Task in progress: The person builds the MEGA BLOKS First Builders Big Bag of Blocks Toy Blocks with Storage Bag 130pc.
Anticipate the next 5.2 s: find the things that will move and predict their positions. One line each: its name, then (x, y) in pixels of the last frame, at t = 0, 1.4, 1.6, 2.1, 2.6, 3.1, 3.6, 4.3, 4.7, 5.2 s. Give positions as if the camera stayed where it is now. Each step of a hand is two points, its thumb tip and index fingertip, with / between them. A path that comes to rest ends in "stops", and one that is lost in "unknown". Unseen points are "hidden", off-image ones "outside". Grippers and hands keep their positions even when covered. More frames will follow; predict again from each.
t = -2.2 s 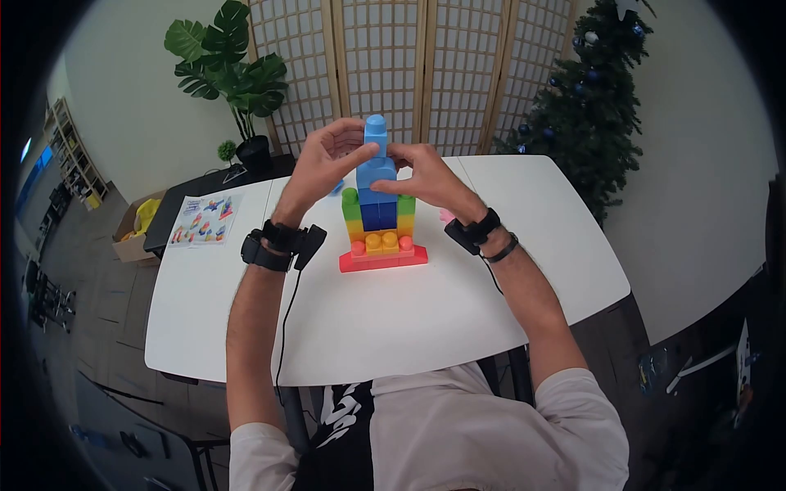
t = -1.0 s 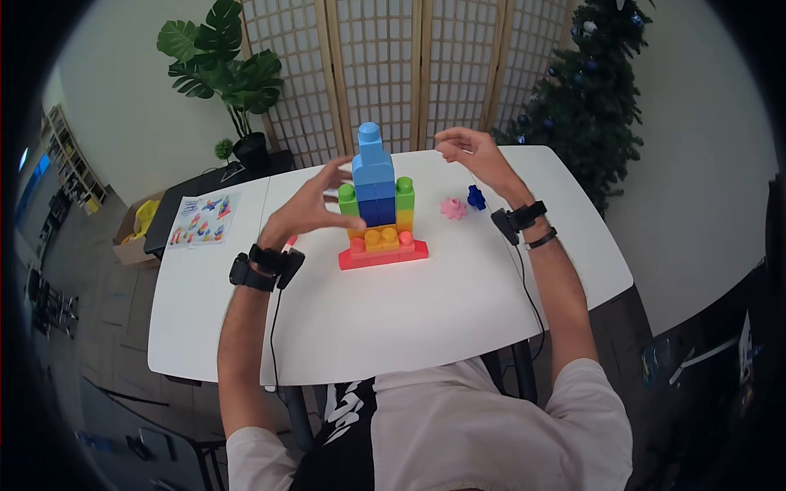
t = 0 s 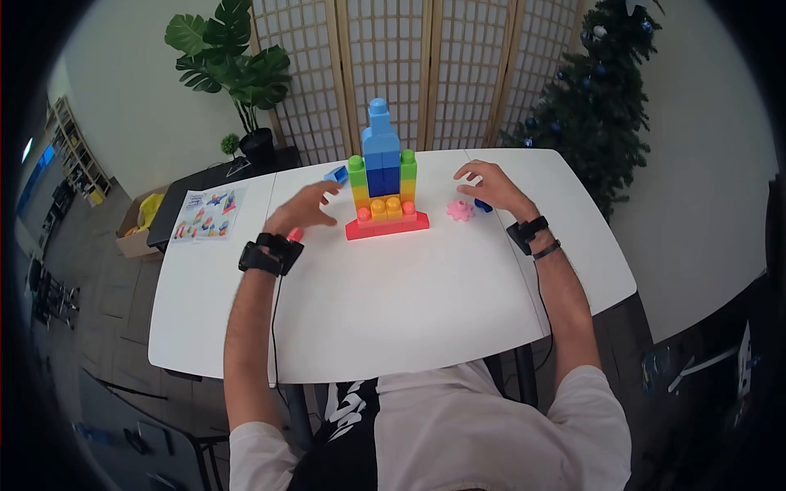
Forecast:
light blue rounded block with socket: (336, 176) (338, 175) (351, 178) (365, 202) stops
coral red rounded block with socket: (295, 233) (295, 233) (295, 233) (295, 233) (295, 233) (297, 229) (326, 227) (369, 197) (401, 190) (401, 197)
left hand: (333, 220)/(339, 186) (335, 176)/(335, 164) (347, 186)/(346, 161) (363, 219)/(356, 168) (362, 218)/(358, 171) (301, 234)/(288, 206) (310, 234)/(323, 207) (383, 213)/(366, 170) (365, 208)/(338, 148) (367, 225)/(362, 183)
right hand: (460, 188)/(458, 177) (362, 174)/(362, 159) (365, 166)/(364, 159) (371, 194)/(376, 192) (379, 195)/(373, 187) (388, 191)/(381, 181) (379, 213)/(372, 201) (388, 182)/(392, 175) (410, 177)/(410, 171) (425, 172)/(422, 164)

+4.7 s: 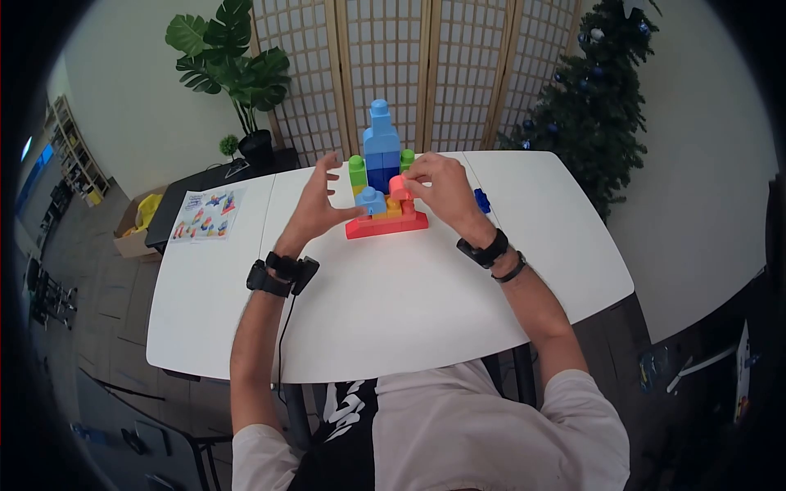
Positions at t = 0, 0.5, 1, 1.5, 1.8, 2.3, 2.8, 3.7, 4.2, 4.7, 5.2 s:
multicolored block tower on red base: (383, 179) (380, 179) (360, 171) (356, 170) (353, 170) (356, 174) stops
light blue rounded block with socket: (370, 201) (367, 201) (355, 193) (350, 192) (350, 193) (355, 199) stops
coral red rounded block with socket: (400, 189) (397, 198) (379, 182) stops
dark blue gear piece: (481, 201) (469, 198) (456, 195) (444, 192) (405, 240) (372, 206) stops
pink gear piece: (459, 210) (459, 210) (459, 210) (459, 210) (459, 210) (459, 210) (459, 210) (451, 211) (394, 186) stops
left hand: (364, 209)/(337, 149) (365, 226)/(361, 184) (357, 218)/(345, 187) (357, 218)/(345, 187) (359, 220)/(346, 191) (363, 232)/(355, 193) (363, 231)/(357, 203) stops
right hand: (408, 178)/(408, 172) (423, 173)/(420, 165) (469, 197)/(459, 184) (449, 192)/(442, 178) (413, 240)/(410, 228) (379, 216)/(382, 204) (376, 212)/(379, 200) (454, 207)/(454, 205) (399, 186)/(401, 180) (395, 187)/(397, 181) (394, 189)/(394, 179)

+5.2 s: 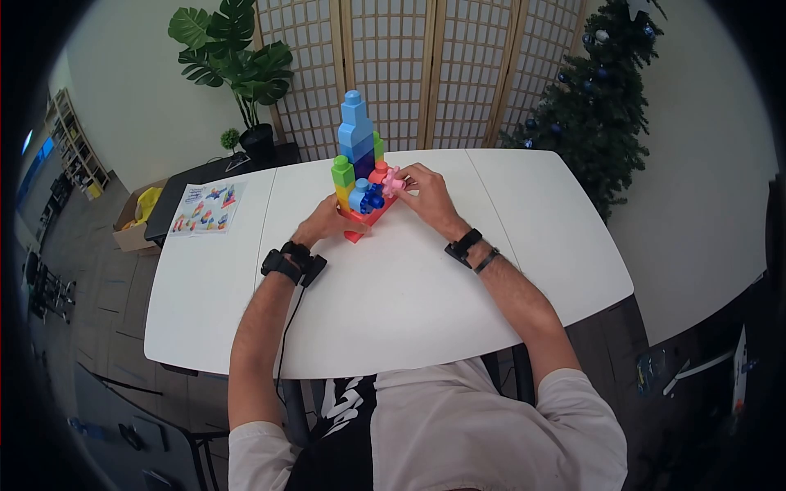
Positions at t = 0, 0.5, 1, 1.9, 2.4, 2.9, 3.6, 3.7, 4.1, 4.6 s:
multicolored block tower on red base: (361, 169) (362, 169) (367, 170) (382, 180) (385, 185) stops
light blue rounded block with socket: (360, 195) (360, 195) (359, 196) (366, 201) (370, 207) stops
coral red rounded block with socket: (379, 174) (380, 174) (386, 180) (399, 198) (404, 203) stops
dark blue gear piece: (372, 198) (373, 198) (369, 202) (366, 214) (371, 221) stops
pink gear piece: (393, 183) (392, 182) (394, 187) (401, 212) (408, 216) stops
left hand: (367, 231)/(363, 200) (368, 231)/(362, 200) (362, 230)/(360, 187) (360, 237)/(369, 197) (366, 243)/(373, 202) (366, 247)/(372, 211) (268, 235)/(265, 197) (217, 235)/(210, 203) (98, 354)/(77, 347) (123, 413)/(121, 416)
right hand: (396, 185)/(397, 175) (393, 184)/(396, 175) (424, 160)/(421, 195) (408, 231)/(397, 192) (412, 235)/(401, 207) (413, 241)/(398, 207) (453, 238)/(446, 215) (465, 238)/(462, 220) (488, 238)/(484, 224) (487, 239)/(481, 224)

